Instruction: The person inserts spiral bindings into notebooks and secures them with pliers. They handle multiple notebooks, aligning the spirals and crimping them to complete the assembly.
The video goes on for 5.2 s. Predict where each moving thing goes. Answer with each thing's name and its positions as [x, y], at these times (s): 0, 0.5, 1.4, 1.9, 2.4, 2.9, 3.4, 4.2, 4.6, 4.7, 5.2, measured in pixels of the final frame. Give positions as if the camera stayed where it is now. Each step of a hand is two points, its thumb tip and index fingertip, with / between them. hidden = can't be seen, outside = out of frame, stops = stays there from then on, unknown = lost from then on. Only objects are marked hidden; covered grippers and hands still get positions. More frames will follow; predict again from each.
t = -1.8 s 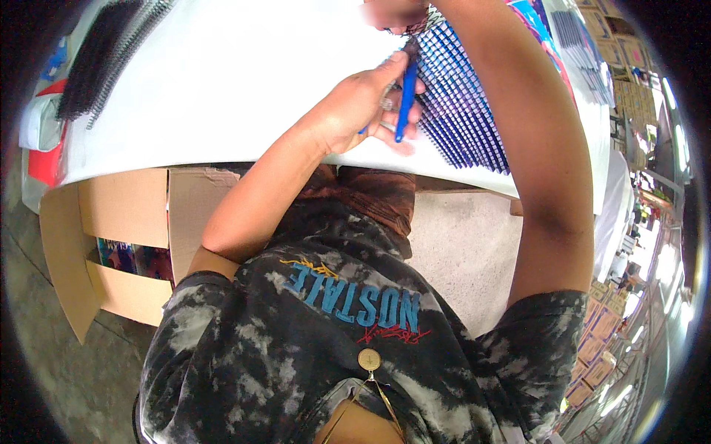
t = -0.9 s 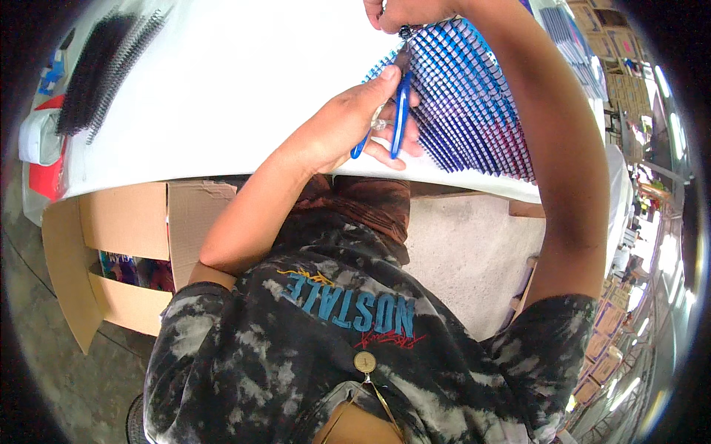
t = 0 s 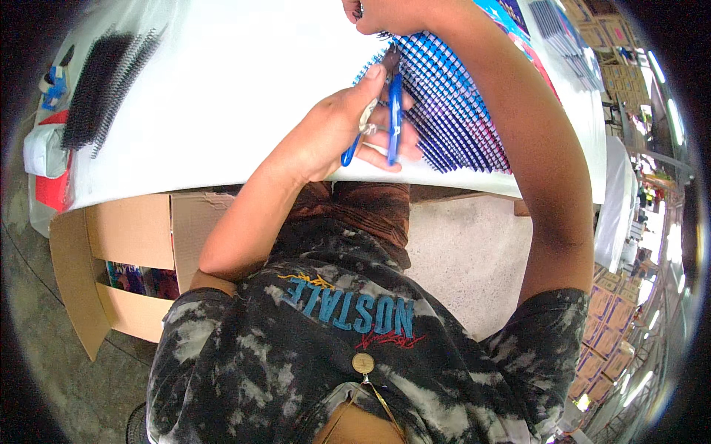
blue-handled cutting pliers: [386, 100] [390, 90] [398, 91] [399, 96] [342, 133] [409, 95] [392, 102] [378, 76] [367, 97] [368, 79] [369, 101]
bunch of black spiral offcuts: [383, 34] [376, 31] [364, 20] outside hidden hidden hidden hidden hidden hidden hidden
left hand: [377, 61]/[409, 106] [380, 49]/[414, 95] [393, 55]/[423, 107] [386, 54]/[422, 104] [338, 114]/[364, 127] [387, 62]/[442, 97] [392, 71]/[420, 102] [390, 81]/[384, 90] [373, 72]/[396, 95] [384, 83]/[385, 95] [366, 72]/[403, 105]
right hand: [370, 25]/[368, 20] [361, 21]/[359, 15] [348, 5]/[349, 7] outside [559, 75]/[567, 77] [448, 71]/[432, 19] [450, 77]/[434, 22] [444, 87]/[431, 21] [445, 85]/[430, 24] [444, 85]/[430, 23] [439, 77]/[433, 21]

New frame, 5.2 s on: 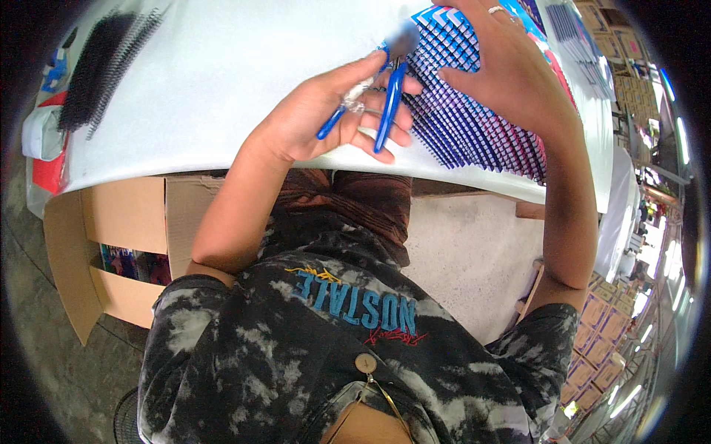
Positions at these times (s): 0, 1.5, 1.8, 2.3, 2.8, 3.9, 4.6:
blue-handled cutting pliers: [380, 87] [368, 90] [372, 71] [359, 92] [363, 78] [345, 103] [339, 109]
left hand: [378, 54]/[415, 93] [372, 58]/[401, 87] [379, 70]/[387, 86] [358, 59]/[394, 92] [361, 69]/[382, 97] [347, 73]/[363, 104] [349, 81]/[351, 109]
right hand: [457, 65]/[454, 6] [449, 67]/outside [445, 70]/outside [445, 70]/outside [517, 109]/[632, 131] [430, 129]/[488, 131] [419, 132]/[494, 140]

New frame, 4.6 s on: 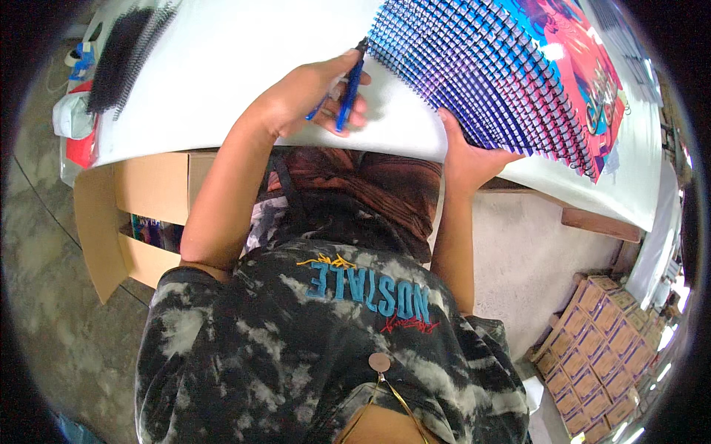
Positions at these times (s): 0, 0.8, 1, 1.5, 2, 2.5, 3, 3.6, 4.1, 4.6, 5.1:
blue-handled cutting pliers: [348, 83] [340, 85] [335, 83] [311, 86] [336, 94] outside outside outside [370, 80] [376, 69] [376, 70]
stack of pink and blue spiral notebooks: [498, 75] [498, 75] [498, 75] [498, 75] [486, 45] [483, 34] [459, 26] [467, 36] stops
left hand: [354, 53]/[364, 83] [338, 50]/[373, 88] [334, 50]/[372, 86] [332, 66]/[321, 85] [337, 75]/[349, 78] outside outside outside [342, 53]/[409, 75] [349, 39]/[418, 66] [353, 35]/[412, 70]
right hand: [443, 110]/[530, 124] [434, 113]/[522, 127] [432, 112]/[522, 125] [526, 161]/[557, 154] [617, 64]/[572, 38] [570, 94]/[519, 53] [570, 100]/[552, 71] [553, 185]/[572, 155] [369, 9]/outside [355, 10]/outside [360, 4]/outside

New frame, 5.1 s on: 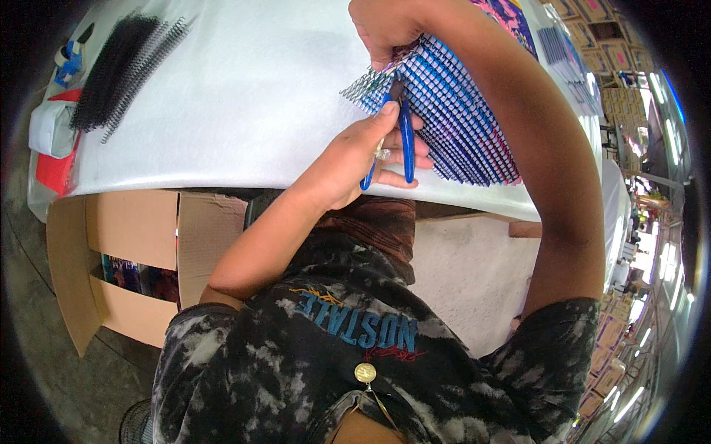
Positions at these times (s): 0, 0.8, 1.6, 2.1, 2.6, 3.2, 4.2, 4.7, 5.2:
blue-handled cutting pliers: [396, 127] [399, 114] [402, 113] [397, 104] [401, 102] [401, 102] [348, 130] [382, 110] [387, 75]
bunch of black spiral offcuts: [404, 51] [405, 46] [398, 51] [391, 47] [384, 45] [378, 44] hidden hidden hidden
left hand: [388, 99]/[417, 127] [392, 82]/[420, 119] [393, 78]/[422, 119] [377, 64]/[424, 108] [392, 56]/[427, 103] [393, 58]/[423, 109] [345, 114]/[369, 127] [369, 85]/[418, 109] [408, 83]/[386, 90]
right hand: [387, 70]/[393, 48] [388, 59]/[393, 43] [383, 54]/[391, 42] [376, 48]/[390, 34] [367, 42]/[387, 31] [359, 41]/[377, 33] [594, 84]/[592, 88] [490, 49]/[487, 11] [437, 67]/[422, 22]

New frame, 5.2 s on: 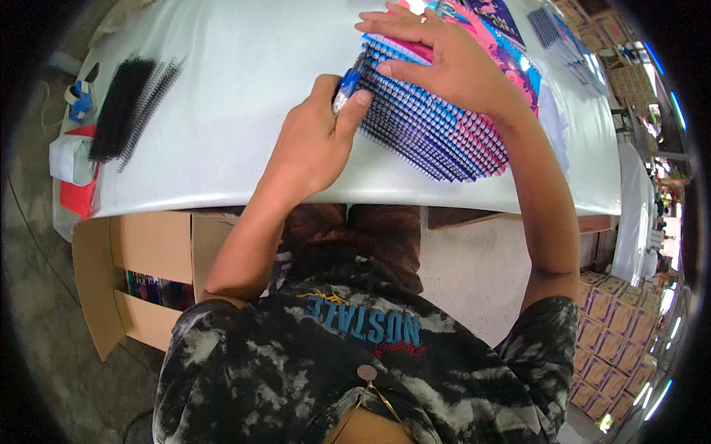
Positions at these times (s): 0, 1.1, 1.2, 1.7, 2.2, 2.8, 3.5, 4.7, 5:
blue-handled cutting pliers: [349, 85] [349, 125] [346, 127] [345, 122] [346, 124] [342, 127] [345, 112] [349, 157] [342, 149]
left hand: [363, 89]/[356, 100] [333, 95]/[386, 121] [323, 98]/[382, 123] [337, 98]/[369, 122] [321, 95]/[380, 119] [326, 97]/[374, 124] [357, 120]/[346, 118] [332, 136]/[372, 148] [327, 130]/[357, 145]
right hand: [390, 68]/[370, 27] [396, 88]/[372, 18] [398, 90]/[370, 18] [396, 90]/[368, 15] [403, 77]/[375, 8] [401, 83]/[370, 8] [400, 80]/[378, 6] [344, 110]/[344, 94] [335, 108]/[336, 94]

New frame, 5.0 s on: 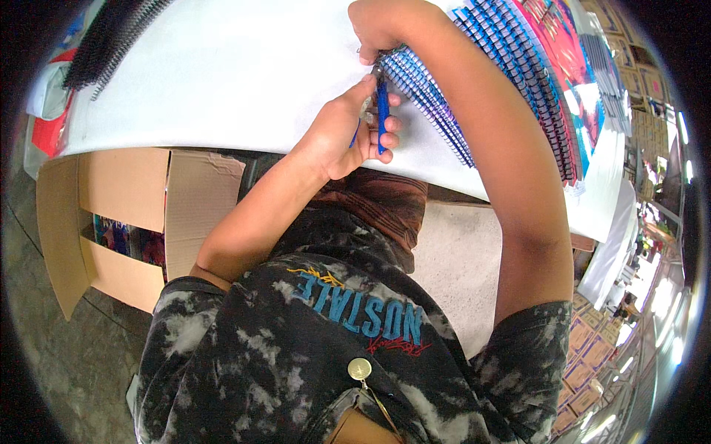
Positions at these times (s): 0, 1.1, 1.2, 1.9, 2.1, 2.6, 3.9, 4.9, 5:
blue-handled cutting pliers: [378, 104] [382, 109] [380, 106] [386, 108] [384, 100] [386, 101] [407, 93] [406, 89] [403, 86]
bunch of black spiral offcuts: [384, 53] [391, 48] [392, 47] [398, 46] [397, 46] [404, 42] [426, 27] [417, 24] [417, 24]
left hand: [364, 78]/[397, 105] [376, 72]/[408, 105] [378, 69]/[409, 102] [382, 82]/[407, 110] [378, 73]/[404, 101] [379, 70]/[406, 102] [403, 65]/[425, 100] [402, 55]/[426, 91] [400, 56]/[425, 94]
right hand: [375, 55]/[379, 40] [386, 43]/[385, 38] [387, 41]/[386, 36] [385, 43]/[386, 35] [383, 42]/[384, 35] [401, 41]/[398, 33] [426, 29]/[428, 21] [410, 20]/[413, 10] [410, 20]/[412, 10]

